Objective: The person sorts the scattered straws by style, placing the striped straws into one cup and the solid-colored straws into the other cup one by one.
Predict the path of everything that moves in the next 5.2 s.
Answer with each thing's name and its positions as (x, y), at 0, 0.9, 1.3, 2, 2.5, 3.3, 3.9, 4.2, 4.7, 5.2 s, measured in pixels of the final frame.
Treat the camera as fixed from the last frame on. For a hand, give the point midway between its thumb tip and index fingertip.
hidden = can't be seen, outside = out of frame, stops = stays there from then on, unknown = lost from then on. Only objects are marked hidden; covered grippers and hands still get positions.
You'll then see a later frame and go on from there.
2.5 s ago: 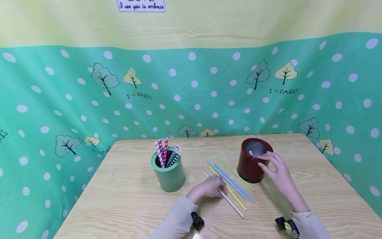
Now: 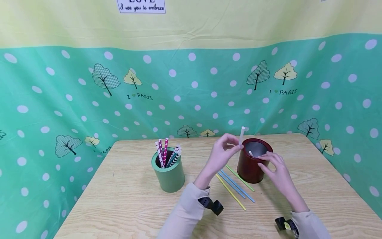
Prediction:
white straw: (241, 140) (243, 139) (246, 142) (249, 153) stops
left hand: (240, 145) (243, 139) (245, 143) (237, 159) (234, 175) (231, 189) (228, 192) (227, 193) stops

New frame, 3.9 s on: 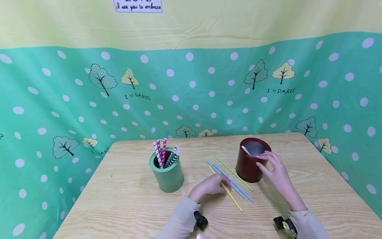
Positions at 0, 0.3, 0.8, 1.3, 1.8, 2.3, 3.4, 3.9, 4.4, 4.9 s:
yellow straw: (226, 189) (224, 189) (224, 187) (222, 188) (223, 188) (224, 184) (228, 173) (230, 166) (232, 156) (231, 149)
left hand: (227, 192) (226, 193) (225, 194) (225, 196) (226, 195) (229, 190) (232, 176) (232, 168) (231, 157) (228, 149)

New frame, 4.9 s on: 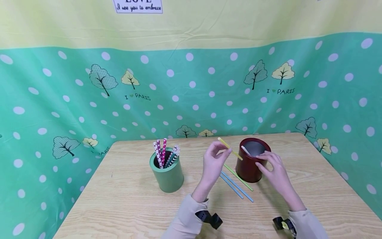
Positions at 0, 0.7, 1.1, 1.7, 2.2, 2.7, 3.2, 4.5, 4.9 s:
yellow straw: (231, 149) (236, 145) (238, 145) (242, 150) (248, 153) stops
left hand: (228, 149) (232, 144) (234, 144) (234, 148) (233, 160) (231, 172) (229, 180) (228, 187) (227, 188)

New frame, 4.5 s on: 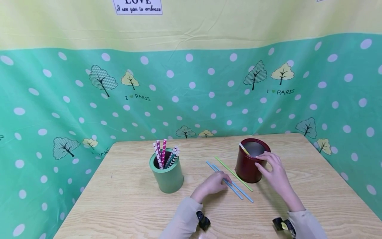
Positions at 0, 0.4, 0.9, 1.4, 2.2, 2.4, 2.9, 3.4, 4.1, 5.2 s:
blue straw: (224, 181) (223, 182) (223, 182) (223, 182) (223, 182) (224, 179) (225, 176) (227, 172) (230, 163) (231, 147)
left hand: (228, 187) (227, 189) (226, 191) (226, 192) (227, 189) (227, 187) (231, 180) (232, 175) (230, 164) (225, 146)

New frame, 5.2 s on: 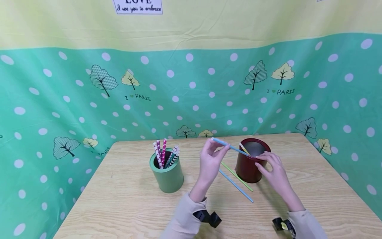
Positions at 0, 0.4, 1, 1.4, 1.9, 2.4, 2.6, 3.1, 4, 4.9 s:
blue straw: (232, 147) (236, 147) (240, 149) (243, 153) (251, 154) stops
left hand: (225, 146) (231, 146) (234, 148) (234, 151) (234, 161) (235, 176) (234, 178) (234, 184) (232, 187) (229, 191)

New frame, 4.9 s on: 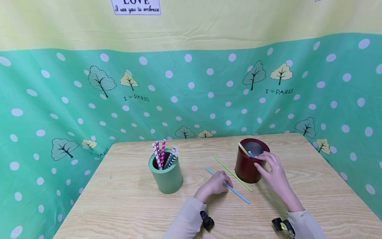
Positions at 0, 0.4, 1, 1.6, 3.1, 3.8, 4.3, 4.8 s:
blue straw: (227, 185) (227, 186) (226, 186) (226, 183) (230, 171) (231, 158) (231, 149) (235, 145)
left hand: (228, 192) (228, 192) (228, 192) (229, 188) (232, 172) (231, 160) (230, 150) (232, 145)

